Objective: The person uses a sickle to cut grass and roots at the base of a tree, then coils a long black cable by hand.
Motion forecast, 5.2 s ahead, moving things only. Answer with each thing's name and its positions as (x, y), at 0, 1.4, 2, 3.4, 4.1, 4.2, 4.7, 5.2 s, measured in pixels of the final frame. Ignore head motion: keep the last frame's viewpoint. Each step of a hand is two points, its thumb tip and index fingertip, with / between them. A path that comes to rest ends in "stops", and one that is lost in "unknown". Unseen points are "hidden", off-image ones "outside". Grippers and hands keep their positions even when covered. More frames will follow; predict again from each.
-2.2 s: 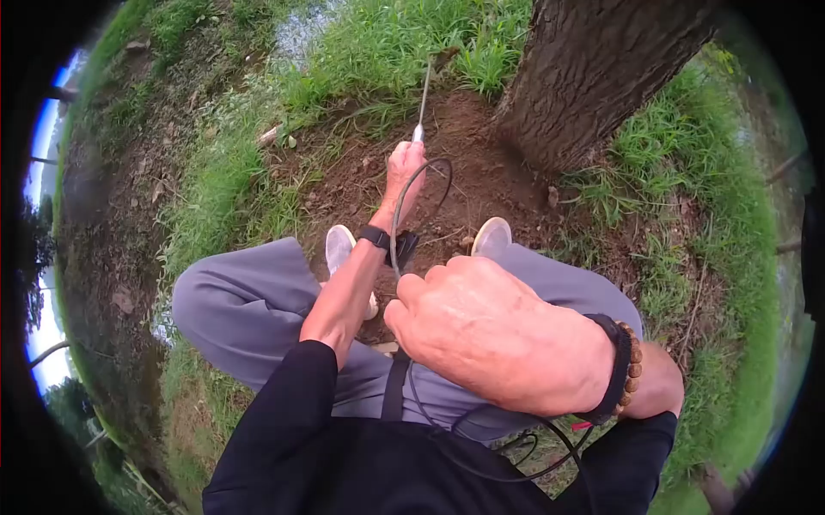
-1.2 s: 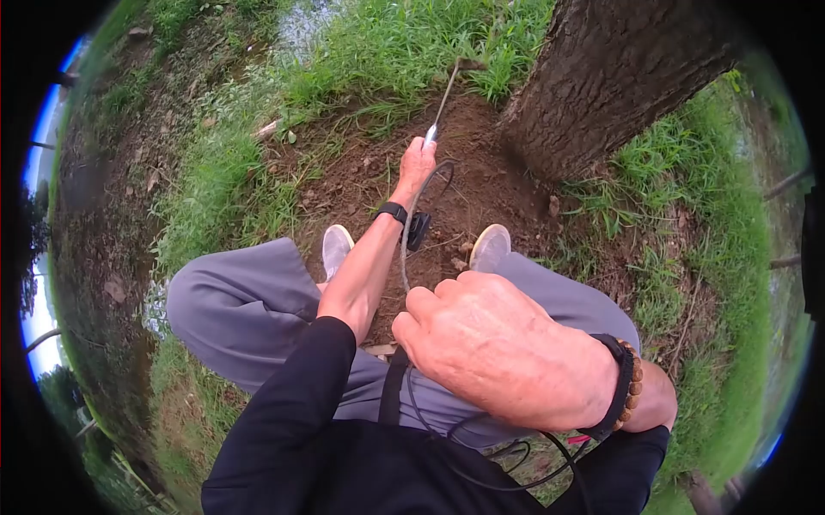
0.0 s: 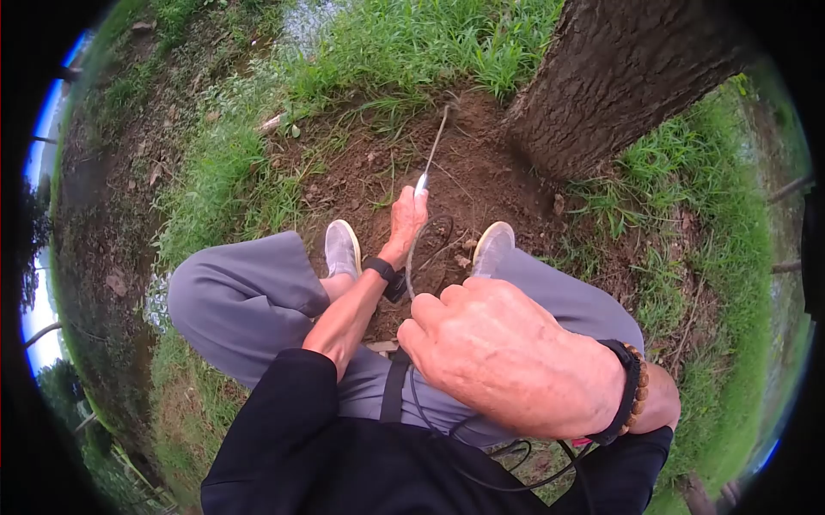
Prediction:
sickle with silver handle: (432, 156) (411, 164) (420, 168) (408, 162) (435, 136) (426, 145) (443, 122) (437, 124)
long black cable: (409, 270) (407, 276) (408, 275) (406, 273) (411, 264) (407, 266) (406, 255) (424, 243)
left hand: (423, 193)/(415, 198) (409, 201)/(401, 207) (414, 204)/(406, 210) (402, 196)/(395, 204) (428, 165)/(421, 173) (419, 179)/(412, 188) (436, 146)/(429, 157) (426, 154)/(425, 169)
right hand: (450, 360)/(444, 345) (455, 362)/(446, 348) (455, 357)/(449, 346) (458, 362)/(451, 349) (452, 358)/(448, 343) (452, 357)/(448, 344) (444, 348)/(441, 337) (446, 367)/(444, 327)

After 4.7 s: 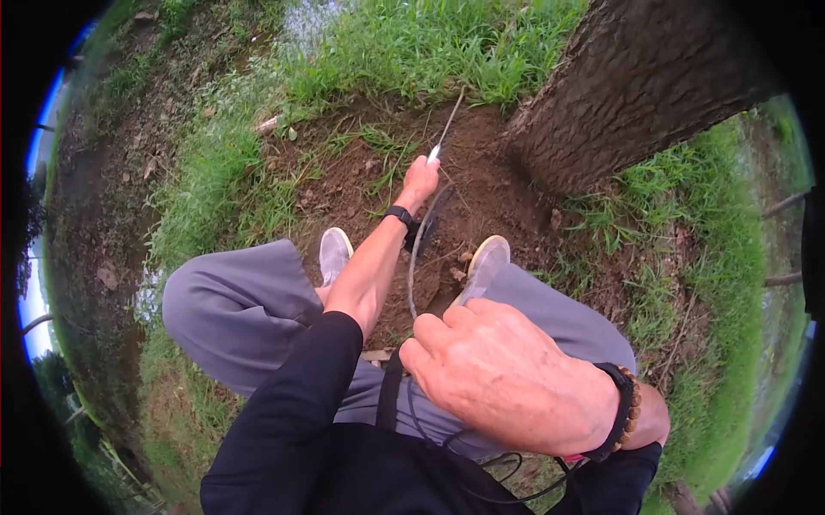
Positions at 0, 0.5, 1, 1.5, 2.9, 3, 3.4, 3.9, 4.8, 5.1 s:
sickle with silver handle: (443, 133) (438, 135) (416, 172) (437, 132) (445, 140) (434, 168) (447, 137) (465, 139) (463, 134) (446, 163)
long black cable: (411, 283) (431, 275) (409, 294) (410, 282) (406, 287) (408, 293) (407, 291) (420, 293) stops
left hand: (436, 158)/(428, 167) (426, 166)/(424, 181) (405, 208)/(400, 220) (426, 157)/(416, 163) (435, 180)/(429, 190) (427, 202)/(419, 211) (441, 169)/(433, 177) (462, 173)/(450, 172) (461, 168)/(451, 166) (443, 203)/(433, 203)
right hand: (447, 375)/(445, 366) (450, 396)/(449, 357) (453, 386)/(450, 376) (450, 375)/(448, 366) (446, 375)/(441, 363) (450, 378)/(443, 367) (451, 382)/(446, 372) (454, 381)/(454, 370) (454, 381)/(453, 370) (458, 387)/(458, 374)

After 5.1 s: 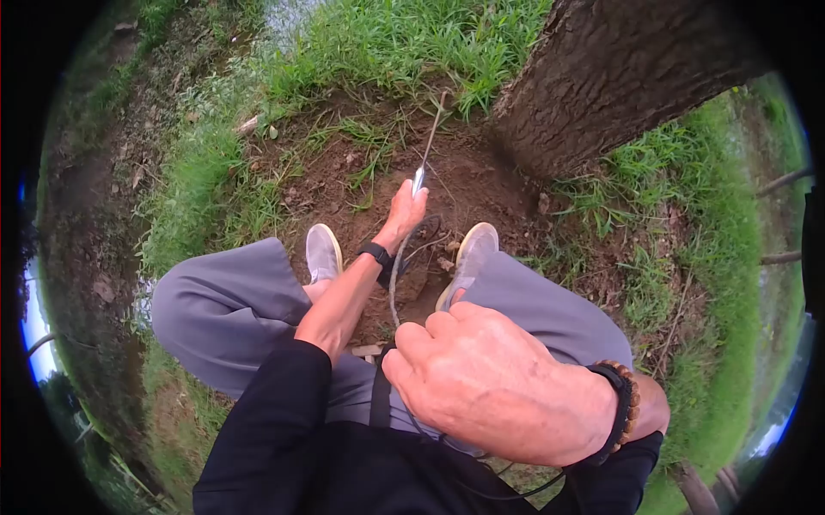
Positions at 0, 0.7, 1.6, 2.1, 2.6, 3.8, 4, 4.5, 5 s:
sickle with silver handle: (427, 152) (438, 135) (419, 170) (438, 135) (428, 106) (411, 143) (422, 115) (400, 156) (314, 175)
long black cable: (392, 294) (398, 295) (391, 297) (396, 292) (390, 295) (389, 301) (387, 294) (383, 299) (373, 310)
left hand: (426, 193)/(416, 194) (439, 170)/(428, 174) (415, 205)/(406, 214) (438, 170)/(429, 174) (425, 142)/(419, 154) (403, 178)/(397, 192) (421, 143)/(413, 155) (388, 190)/(381, 198) (322, 202)/(324, 215)

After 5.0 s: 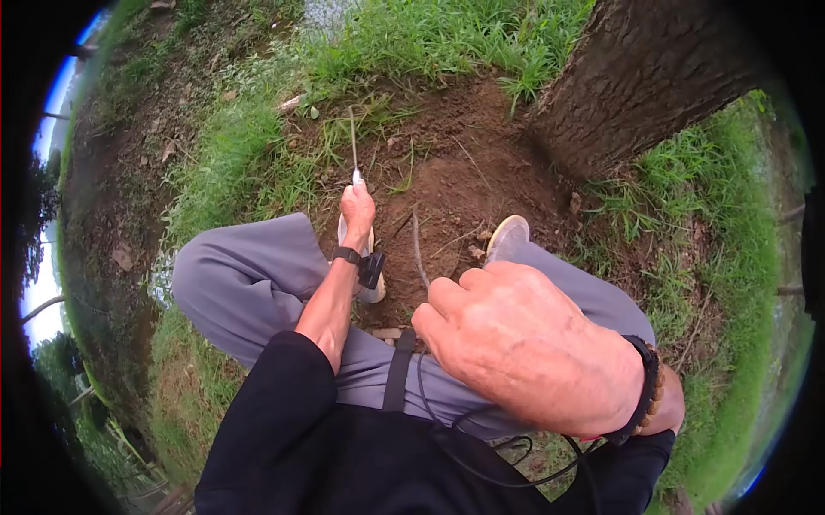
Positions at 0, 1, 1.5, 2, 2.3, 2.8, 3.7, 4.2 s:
sickle with silver handle: (355, 153) (389, 143) (415, 143) (408, 140) (448, 123) (434, 133) (388, 131) (405, 144)
long black cable: (419, 260) (438, 249) (431, 234) (427, 257) (407, 260) (412, 263) (401, 250) (405, 255)
left hand: (360, 180)/(361, 193) (382, 172)/(381, 187) (397, 168)/(387, 181) (401, 169)/(396, 183) (429, 151)/(422, 162) (422, 162)/(415, 177) (391, 155)/(389, 171) (404, 174)/(397, 184)
right hand: (466, 348)/(462, 336) (441, 368)/(454, 357) (446, 309)/(439, 275) (445, 355)/(458, 332) (439, 348)/(444, 342) (449, 352)/(453, 344) (441, 339)/(439, 327) (446, 343)/(444, 332)

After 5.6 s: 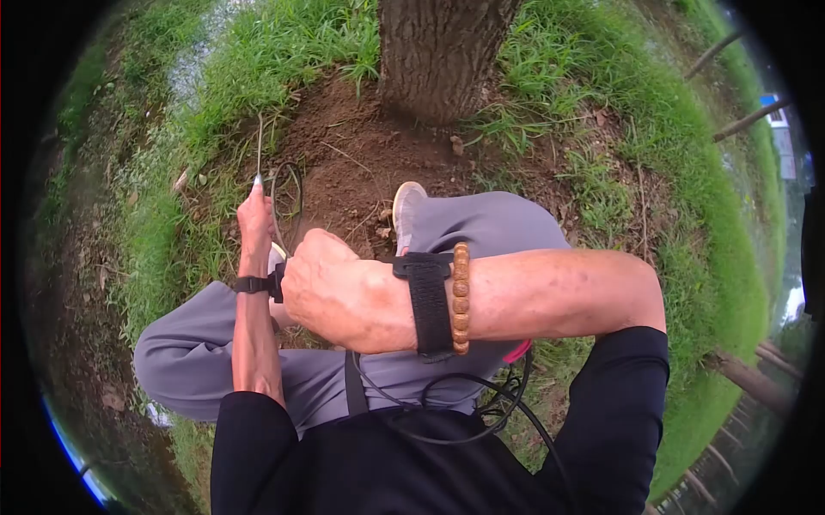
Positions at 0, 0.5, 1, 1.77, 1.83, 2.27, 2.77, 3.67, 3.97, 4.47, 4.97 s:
sickle with silver handle: (259, 157) (268, 184) (212, 155) (256, 171) (262, 175) (289, 207) (199, 170) (162, 131) (94, 168) (208, 160) (303, 126)
long black cable: (277, 229) (329, 211) (297, 202) (455, 356) (456, 354) (427, 361) (303, 249) (265, 244) (295, 188) (234, 185) (270, 203)
left hand: (257, 186)/(267, 203) (266, 207)/(269, 224) (216, 194)/(237, 201) (259, 252)/(283, 260) (262, 260)/(287, 265) (279, 322)/(329, 309) (210, 232)/(232, 236) (170, 182)/(199, 183) (101, 199)/(131, 191) (210, 179)/(225, 197) (295, 157)/(296, 168)
right hand: (321, 306)/(320, 297) (355, 292)/(356, 282) (336, 252)/(335, 244) (313, 236)/(312, 234) (313, 238)/(311, 236) (308, 241)/(302, 237) (312, 232)/(313, 233) (281, 264)/(245, 235) (337, 210)/(341, 201) (280, 215)/(265, 190) (311, 250)/(315, 242)

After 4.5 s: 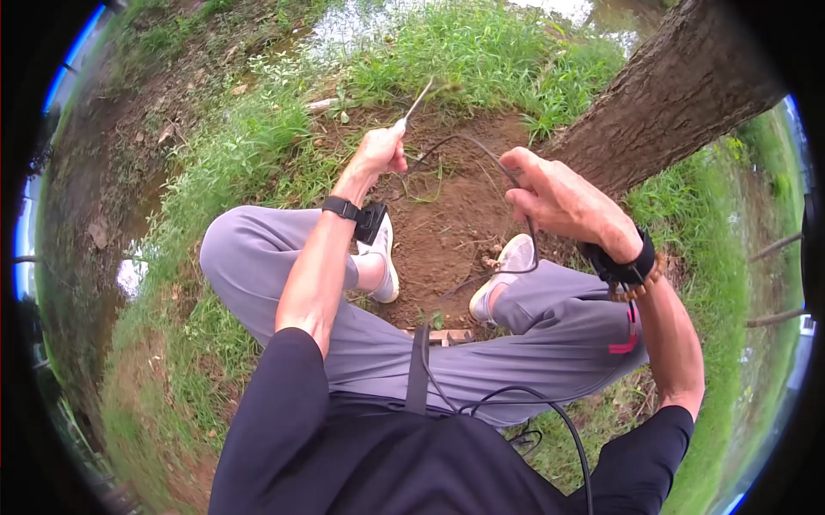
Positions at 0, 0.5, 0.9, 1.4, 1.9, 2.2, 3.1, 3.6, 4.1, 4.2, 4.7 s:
sickle with silver handle: (411, 109) (485, 141) (411, 156) (448, 105) (440, 185) (462, 132) (435, 183) (404, 169) (504, 152) (470, 147) (405, 128)
long black cable: (490, 153) (511, 188) (509, 203) (506, 191) (501, 217) (511, 199) (505, 222) (501, 226) (515, 207) (514, 203) (501, 197)
left hand: (402, 125)/(402, 148) (466, 160)/(457, 169) (405, 179)/(400, 189) (439, 134)/(441, 144) (436, 205)/(423, 212) (452, 160)/(442, 169) (421, 204)/(423, 221) (395, 182)/(400, 203) (486, 163)/(479, 183) (459, 156)/(454, 175) (402, 138)/(407, 161)
right hand: (517, 201)/(510, 176) (526, 241)/(532, 237) (536, 249)/(541, 242) (542, 258)/(537, 242) (534, 267)/(530, 255) (536, 258)/(538, 247) (530, 272)/(532, 263) (531, 275)/(532, 266) (535, 264)/(541, 258) (535, 261)/(541, 254) (531, 256)/(532, 248)

